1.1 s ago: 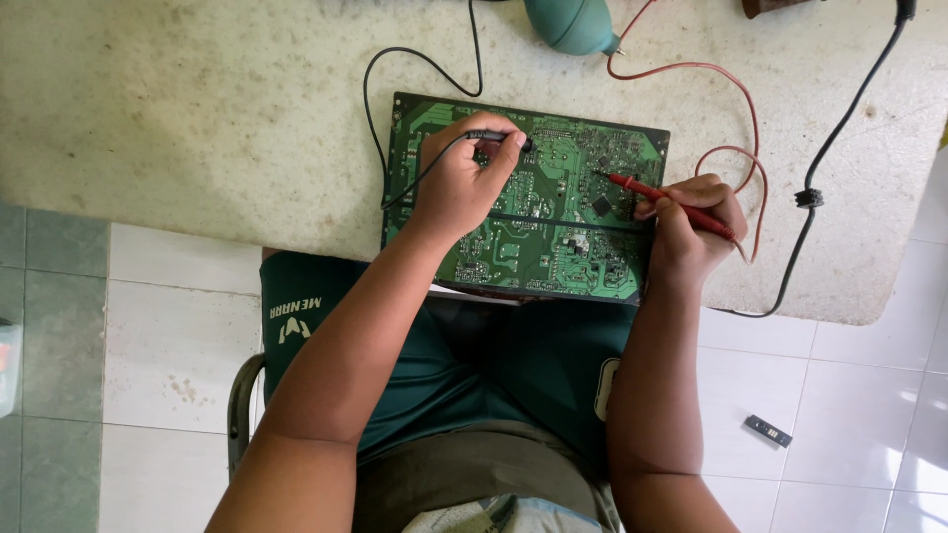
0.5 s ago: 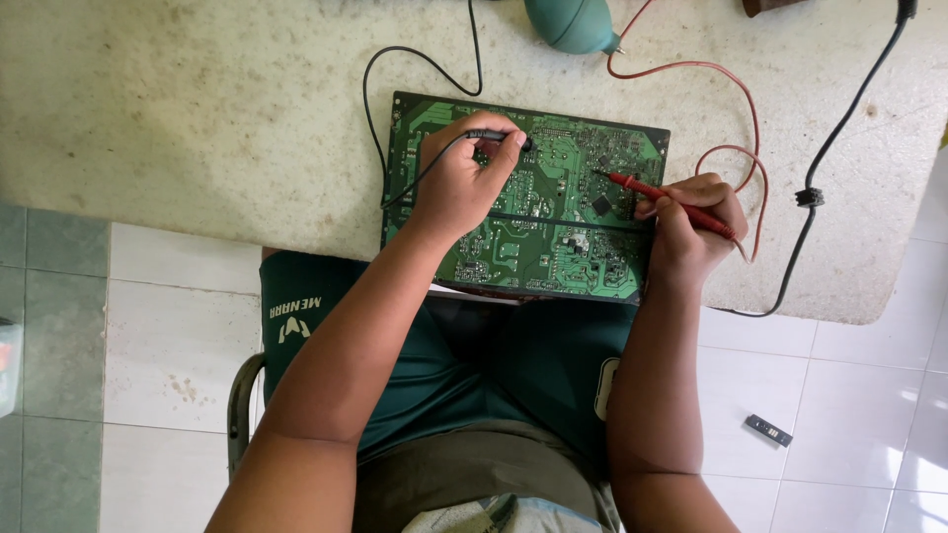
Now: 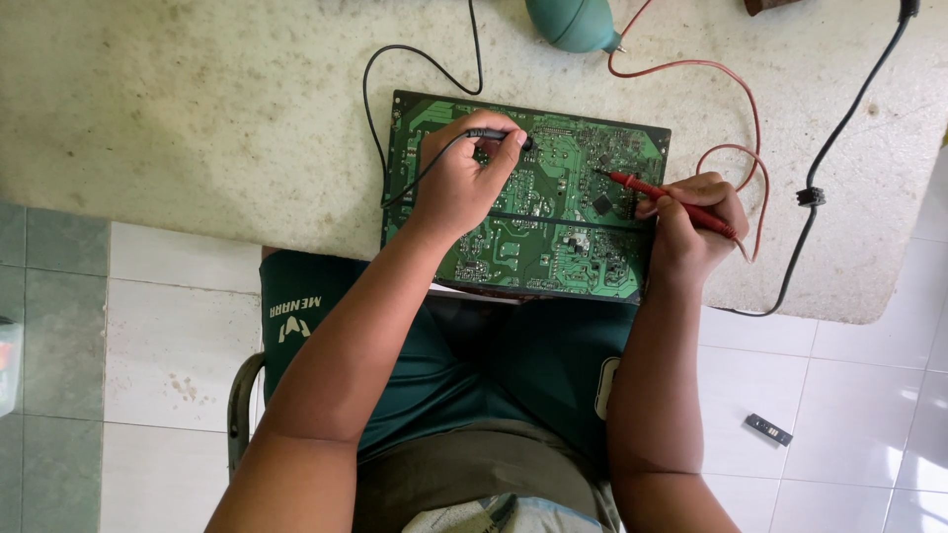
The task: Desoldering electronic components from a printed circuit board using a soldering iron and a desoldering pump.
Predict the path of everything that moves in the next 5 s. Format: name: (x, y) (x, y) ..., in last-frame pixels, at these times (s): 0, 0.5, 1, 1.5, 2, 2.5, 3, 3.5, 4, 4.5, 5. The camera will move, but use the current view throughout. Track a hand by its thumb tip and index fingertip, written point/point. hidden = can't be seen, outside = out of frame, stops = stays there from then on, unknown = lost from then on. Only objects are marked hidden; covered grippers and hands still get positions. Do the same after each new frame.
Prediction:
right hand: (659, 195)/(674, 202) (658, 195)/(673, 203) (661, 195)/(675, 203) (659, 194)/(675, 204) (660, 195)/(675, 204) (659, 196)/(674, 203) (660, 196)/(674, 203) (679, 192)/(690, 201) stops

